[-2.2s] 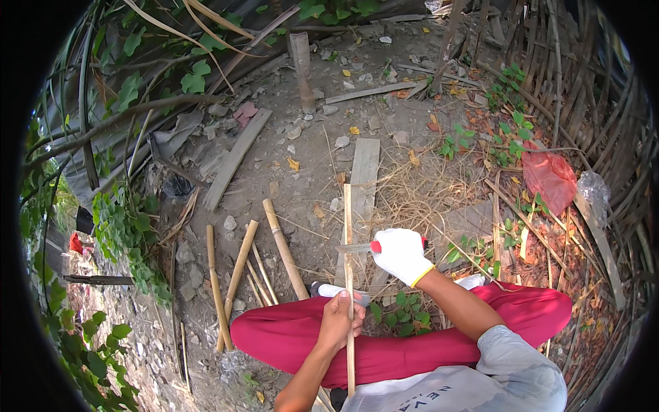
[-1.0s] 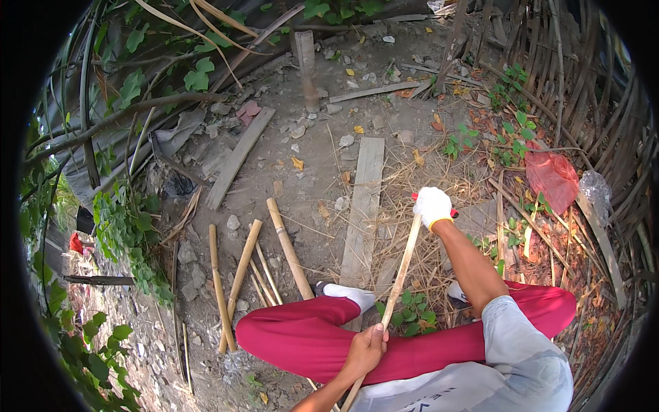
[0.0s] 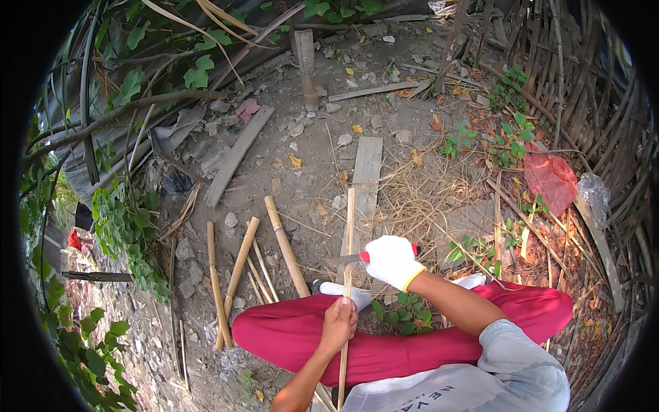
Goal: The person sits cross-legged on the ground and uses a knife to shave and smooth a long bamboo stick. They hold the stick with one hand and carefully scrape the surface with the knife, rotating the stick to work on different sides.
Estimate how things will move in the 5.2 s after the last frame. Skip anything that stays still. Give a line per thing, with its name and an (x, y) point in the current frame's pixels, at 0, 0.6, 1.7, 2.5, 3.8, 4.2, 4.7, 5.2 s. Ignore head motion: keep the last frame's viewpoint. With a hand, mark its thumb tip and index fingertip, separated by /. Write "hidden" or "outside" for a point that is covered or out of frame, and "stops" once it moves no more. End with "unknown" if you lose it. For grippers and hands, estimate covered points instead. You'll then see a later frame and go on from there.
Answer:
long flat bamboo strip: (346, 297) (367, 307) (347, 302) (337, 302) (279, 266) (260, 239) (224, 212) (228, 270)
red utility knife: (371, 255) (386, 218) (415, 238) (430, 230) (450, 238) (462, 240) (484, 220) (481, 218)
left hand: (347, 298)/(354, 310) (370, 319)/(373, 331) (339, 307)/(345, 323) (338, 287)/(348, 306) (372, 250)/(359, 235) (345, 233)/(345, 225) (301, 228)/(302, 221) (332, 265)/(329, 259)
right hand: (371, 261)/(377, 259) (397, 217)/(400, 218) (396, 247)/(415, 254) (411, 223)/(406, 237) (444, 212)/(446, 219) (458, 214)/(460, 223) (475, 202)/(485, 207) (481, 206)/(484, 208)

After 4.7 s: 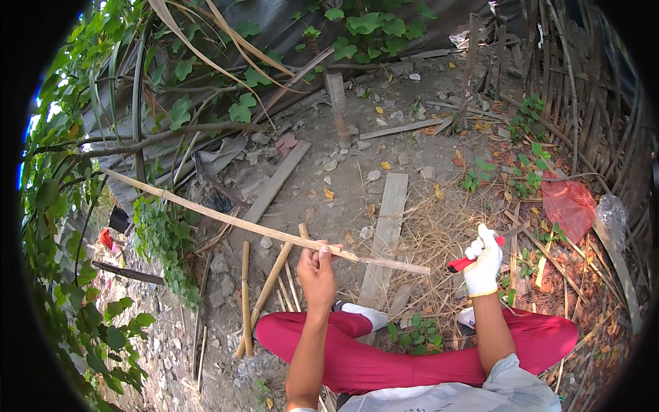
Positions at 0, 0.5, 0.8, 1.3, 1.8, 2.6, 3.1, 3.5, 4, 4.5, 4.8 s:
long flat bamboo strip: (263, 230) (260, 278) (270, 315) (275, 315) stops
red utility knife: (488, 247) (480, 244) (482, 242) (484, 244) (482, 246) (482, 261) (476, 261) (469, 263) stops
left hand: (324, 247)/(326, 243) (349, 283)/(348, 278) (354, 292)/(351, 285) (354, 295)/(352, 287) stops
right hand: (480, 231)/(489, 235) (480, 234)/(483, 236) (484, 244)/(482, 238) (485, 252)/(483, 242) (485, 249)/(479, 241) (487, 267)/(485, 266) (472, 275)/(476, 268) (458, 288)/(468, 271) (457, 291)/(465, 269) (458, 280)/(464, 267) (461, 268)/(463, 267)

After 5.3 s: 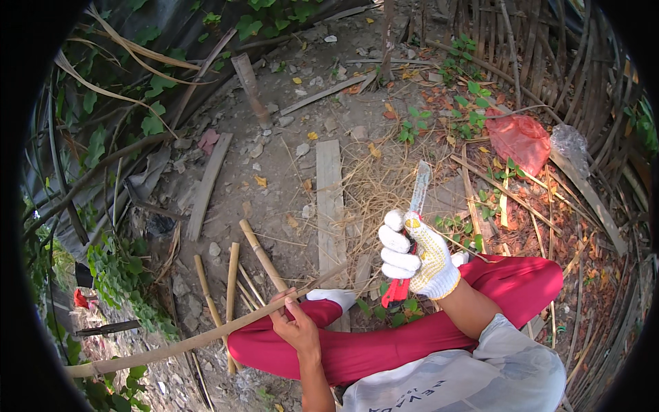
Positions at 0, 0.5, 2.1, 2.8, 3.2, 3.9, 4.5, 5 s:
long flat bamboo strip: (221, 332) (192, 331) (311, 226) (325, 215) (358, 222) (371, 215) (346, 208) (336, 205)
red utility knife: (410, 235) (409, 235) (386, 238) (377, 241) (376, 240) (389, 225) (372, 233) (367, 228)
left hand: (288, 299)/(285, 293) (243, 319)/(243, 311) (327, 328)/(328, 326) (333, 326)/(325, 320) (352, 327)/(351, 320) (357, 326)/(356, 329) (349, 312)/(348, 323) (338, 316)/(349, 327)
right hand: (408, 216)/(403, 229) (410, 218)/(400, 230) (364, 249)/(359, 246) (355, 251)/(353, 249) (352, 250)/(356, 249) (364, 231)/(371, 234) (364, 238)/(375, 236) (348, 232)/(357, 239)

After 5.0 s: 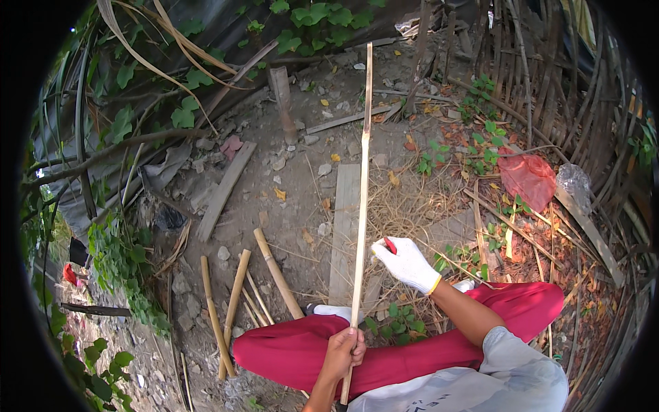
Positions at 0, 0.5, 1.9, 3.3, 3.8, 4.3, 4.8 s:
long flat bamboo strip: (362, 221) (364, 223) (346, 255) (356, 278) (359, 272) (342, 247) (341, 260)
red utility knife: (390, 245) (371, 254) (361, 285) (365, 232) (372, 232) (375, 259) (370, 276)
left hand: (353, 328)/(362, 339) (340, 371)/(336, 370) (361, 336)/(352, 351) (363, 351)/(357, 355) (362, 340)/(357, 341) (349, 328)/(356, 326) (354, 326)/(351, 338)
right hand: (373, 247)/(379, 255) (350, 260)/(356, 262) (364, 288)/(369, 286) (368, 232)/(371, 231) (369, 253)/(382, 247) (365, 270)/(377, 265) (361, 284)/(371, 279)

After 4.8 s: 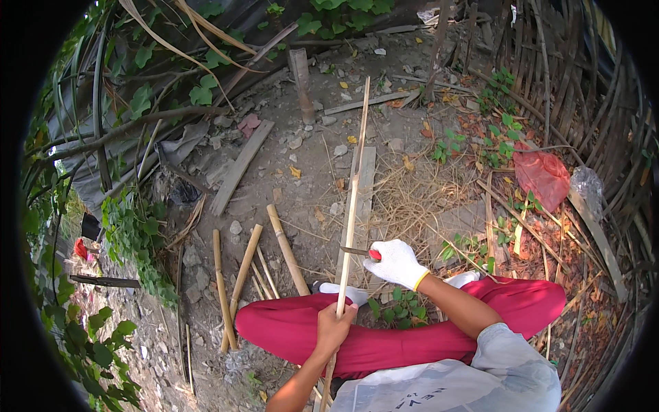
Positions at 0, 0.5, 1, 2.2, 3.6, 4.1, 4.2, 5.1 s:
long flat bamboo strip: (349, 237) (350, 237) (373, 271) (354, 243) (372, 265) (365, 254) (365, 257) (343, 246)
red utility knife: (376, 255) (368, 262) (391, 222) (376, 245) (388, 213) (381, 212) (382, 210) (417, 218)
left hand: (356, 304)/(352, 316) (361, 302)/(355, 309) (367, 331)/(364, 331) (356, 312)/(349, 317) (369, 336)/(366, 336) (362, 332)/(355, 334) (363, 329)/(356, 333) (330, 308)/(350, 309)
right hand: (367, 262)/(378, 259) (369, 265)/(375, 265) (394, 224)/(396, 225) (380, 251)/(381, 248) (392, 212)/(394, 214) (385, 212)/(387, 211) (386, 214)/(388, 213) (399, 229)/(411, 229)

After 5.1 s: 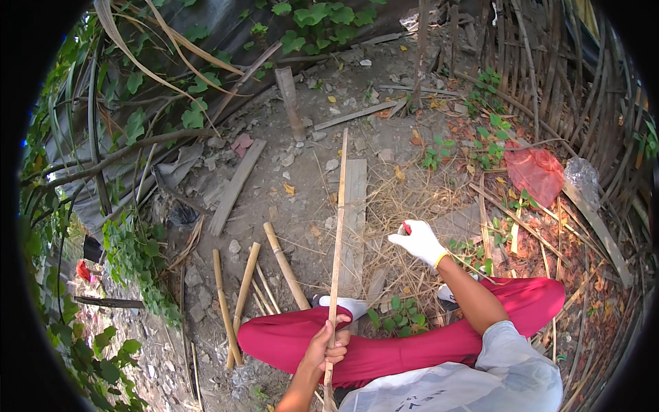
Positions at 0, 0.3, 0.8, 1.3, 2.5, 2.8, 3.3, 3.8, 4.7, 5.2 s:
long flat bamboo strip: (337, 260) (310, 246) (269, 230) (248, 219) (166, 250) (174, 169) (221, 113) (243, 92) (246, 120) (249, 126)
red utility knife: (407, 228) (430, 248) (429, 258) stops
machete with long dark blade: hidden hidden hidden hidden hidden (632, 276) (584, 205) (453, 196) (325, 215) (342, 237)
left hand: (327, 320)/(347, 320) (315, 330)/(323, 329) (293, 344)/(287, 334) (240, 331)/(241, 324) (164, 254)/(152, 257) (189, 186)/(177, 175) (250, 119)/(243, 88) (253, 65)/(214, 40) (210, 53)/(242, 84) (205, 53)/(237, 80)
right hand: (391, 239)/(403, 238) (429, 255)/(432, 252) (437, 243)/(447, 236) (585, 252)/(588, 253) (550, 345)/(551, 347) (598, 295)/(594, 295) (547, 277)/(547, 275) (466, 289)/(466, 287) (333, 240)/(341, 238) (356, 264)/(364, 270)

